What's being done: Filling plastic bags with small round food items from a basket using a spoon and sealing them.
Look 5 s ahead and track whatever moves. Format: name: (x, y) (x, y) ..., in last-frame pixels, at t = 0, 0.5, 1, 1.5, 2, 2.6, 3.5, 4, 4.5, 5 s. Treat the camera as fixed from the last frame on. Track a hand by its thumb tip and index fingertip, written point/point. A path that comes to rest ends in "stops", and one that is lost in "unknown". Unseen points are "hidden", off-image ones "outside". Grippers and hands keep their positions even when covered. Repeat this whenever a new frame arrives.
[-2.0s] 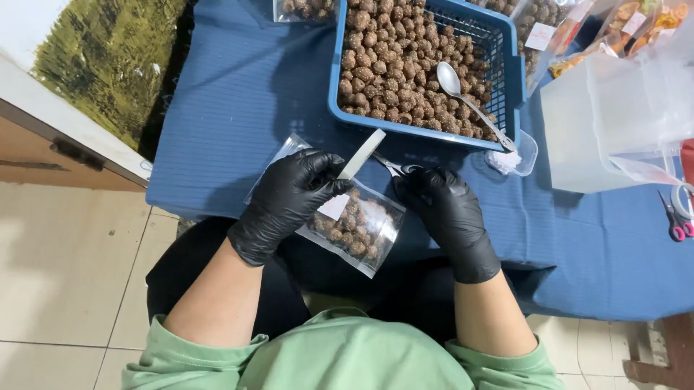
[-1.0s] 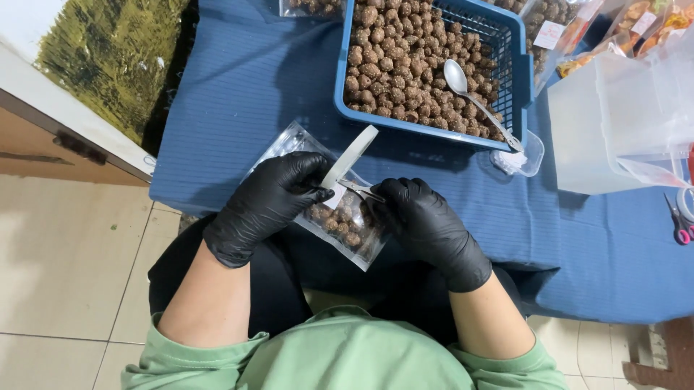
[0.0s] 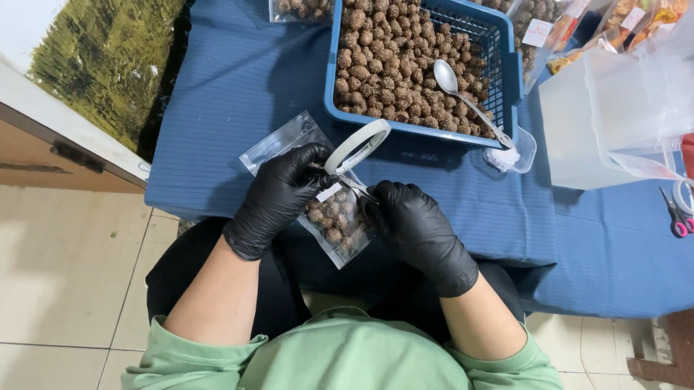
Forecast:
white tape roll: (358, 147) (358, 145) (357, 144) (357, 144) (356, 144) (347, 128) (382, 180) (375, 191) (343, 175) (355, 185)
black-handled scissors: (362, 193) (370, 200) (364, 196) (365, 195) (364, 195) (397, 174) (412, 175) (412, 175) (412, 178) (426, 176)
left hand: (338, 172)/(336, 155) (339, 170)/(339, 152) (339, 173)/(338, 155) (339, 174)/(338, 155) (340, 172)/(340, 155) (331, 165)/(324, 146) (368, 197)/(369, 184) (390, 258)/(369, 132) (366, 219)/(342, 116) (374, 228)/(364, 130)
right hand: (371, 212)/(379, 203) (374, 219)/(388, 209) (366, 211)/(376, 195) (369, 216)/(375, 199) (367, 209)/(378, 202) (403, 192)/(413, 177) (376, 215)/(385, 202) (378, 217)/(384, 207) (412, 193)/(427, 182) (423, 192)/(431, 181)

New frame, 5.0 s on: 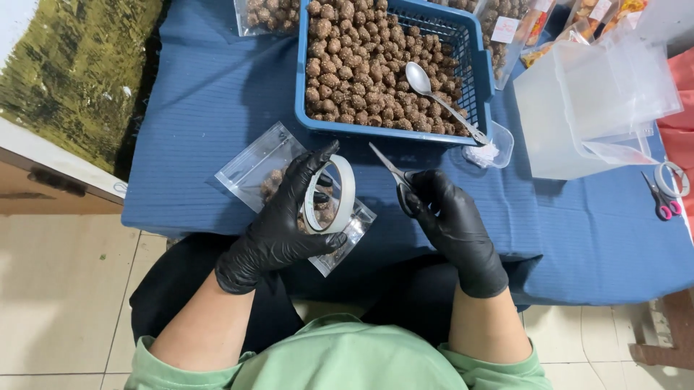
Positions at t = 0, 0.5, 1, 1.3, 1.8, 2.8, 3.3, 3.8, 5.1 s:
white tape roll: (329, 195) (326, 194) (328, 197) (328, 197) (330, 199) (342, 208) (346, 215) (350, 226) (509, 187)
black-handled scissors: (400, 181) (384, 208) (403, 193) (384, 210) (397, 196) (400, 179) stops
left hand: (350, 236)/(334, 140) (344, 238)/(330, 140) (344, 240)/(337, 143) (347, 239)/(339, 142) (345, 243)/(339, 147) (363, 251)/(358, 158) (366, 257)/(366, 173) (367, 274)/(374, 177) (271, 158)/(269, 128)
right hand: (401, 196)/(409, 184) (390, 235)/(395, 198) (404, 211)/(410, 186) (384, 231)/(394, 197) (399, 219)/(409, 186) (379, 208)/(382, 201) (382, 206)/(387, 209) (389, 207)/(376, 214) (320, 189)/(320, 159)

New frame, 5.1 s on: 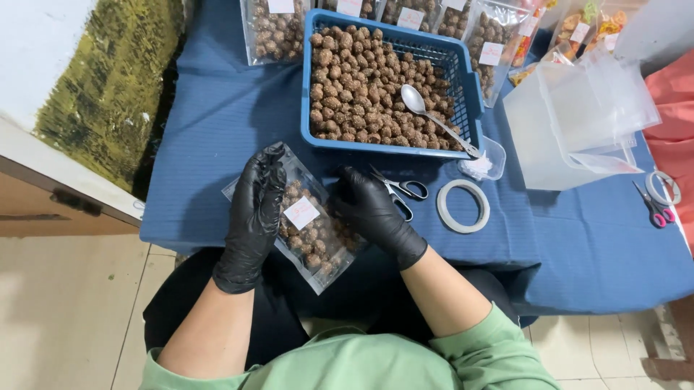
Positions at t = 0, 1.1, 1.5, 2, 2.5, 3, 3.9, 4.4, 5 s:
labeled clear bag of brown balls: (300, 217) (408, 102) (407, 83) (419, 82) (429, 83) (434, 83) (402, 72) (410, 68) (474, 63)
left hand: (281, 173)/(278, 146) (361, 135)/(320, 71) (391, 108)/(372, 88) (388, 89)/(386, 73) (409, 106)/(397, 89) (416, 119)/(403, 103) (377, 117)/(368, 100) (399, 89)/(386, 70) (374, 98)/(382, 84)
right hand: (324, 202)/(324, 175) (456, 103)/(468, 84) (426, 103)/(455, 64) (440, 95)/(440, 85) (410, 106)/(434, 83) (438, 90)/(451, 85) (402, 114)/(412, 95) (415, 107)/(427, 86) (512, 104)/(562, 91)

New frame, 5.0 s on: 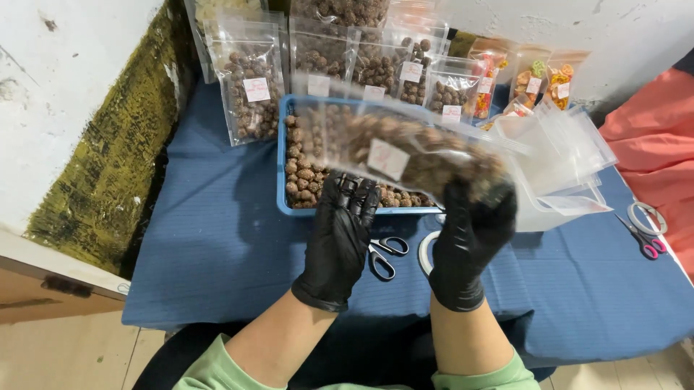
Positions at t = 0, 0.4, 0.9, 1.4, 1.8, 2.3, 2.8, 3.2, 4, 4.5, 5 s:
labeled clear bag of brown balls: (401, 154) (382, 179) (353, 166) (385, 182) (383, 179) (196, 84) (251, 83) (239, 105) (254, 95) (247, 111) (248, 113)
left hand: (333, 177)/(343, 163) (389, 224)/(417, 212) (392, 182)/(382, 186) (367, 197)/(377, 187) (381, 201)/(376, 197) (201, 105)/(179, 94) (253, 101)/(211, 74) (236, 113)/(192, 100) (254, 128)/(218, 100) (245, 124)/(214, 97) (229, 122)/(219, 102)
right hand: (450, 178)/(491, 165) (444, 193)/(474, 170) (443, 185)/(454, 150) (386, 207)/(392, 181) (385, 195)/(394, 182) (414, 176)/(408, 154) (386, 184)/(381, 164) (392, 181)/(385, 163) (385, 186)/(378, 170) (383, 194)/(382, 176) (484, 171)/(487, 156)

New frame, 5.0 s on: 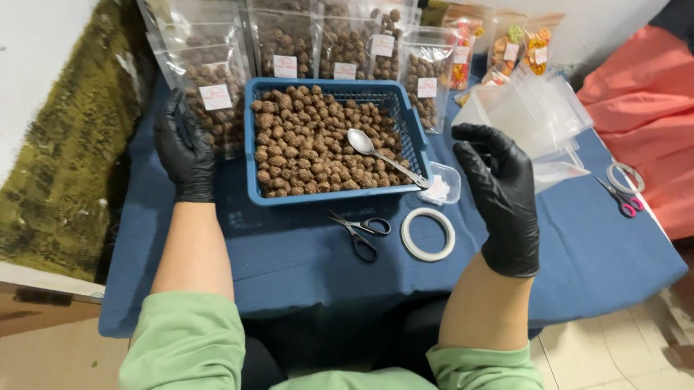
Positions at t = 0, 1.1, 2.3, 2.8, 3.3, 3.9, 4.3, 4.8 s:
unlabeled clear zip bag: hidden (548, 110) (283, 143) (243, 166) (254, 181) (265, 181) (264, 167) (240, 150)
metal spoon: (384, 157) (384, 157) (384, 157) (384, 157) (384, 157) (384, 157) (371, 153) (361, 96)
left hand: (191, 110)/(177, 89) (332, 198)/(335, 182) (320, 205)/(257, 101) (314, 199)/(267, 106) (334, 220)/(303, 127) (340, 208)/(308, 124) (306, 196)/(267, 113) (298, 186)/(227, 92)
right hand: (454, 140)/(457, 124) (544, 140)/(562, 112) (331, 150)/(336, 152) (302, 180)/(305, 177) (326, 161)/(327, 155) (321, 180)/(331, 141) (393, 171)/(398, 162) (397, 114)/(389, 100)

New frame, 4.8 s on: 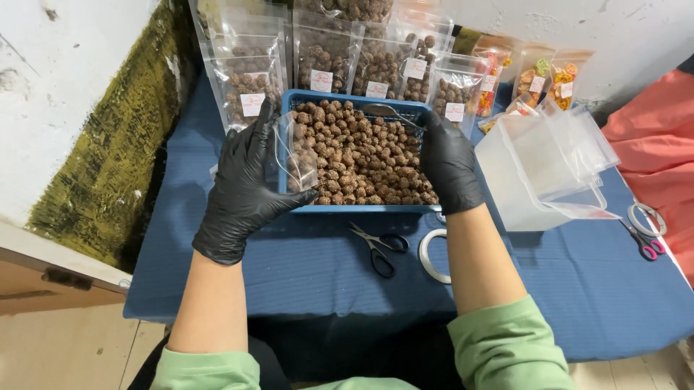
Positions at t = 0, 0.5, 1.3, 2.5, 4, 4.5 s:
unlabeled clear zip bag: (282, 157) (284, 156) (292, 164) (297, 172) stops
metal spoon: (397, 115) (359, 92) (402, 143) (372, 149) (400, 145) (407, 140)
left hand: (333, 196)/(277, 102) (330, 197)/(286, 111) (340, 199)/(297, 110) (350, 194)/(305, 111) (353, 191)/(311, 117) (355, 194)/(312, 118)
right hand: (427, 134)/(420, 120) (394, 108)/(385, 99) (435, 138)/(424, 135) (427, 148)/(417, 141) (462, 133)/(448, 134) (480, 131)/(456, 129)

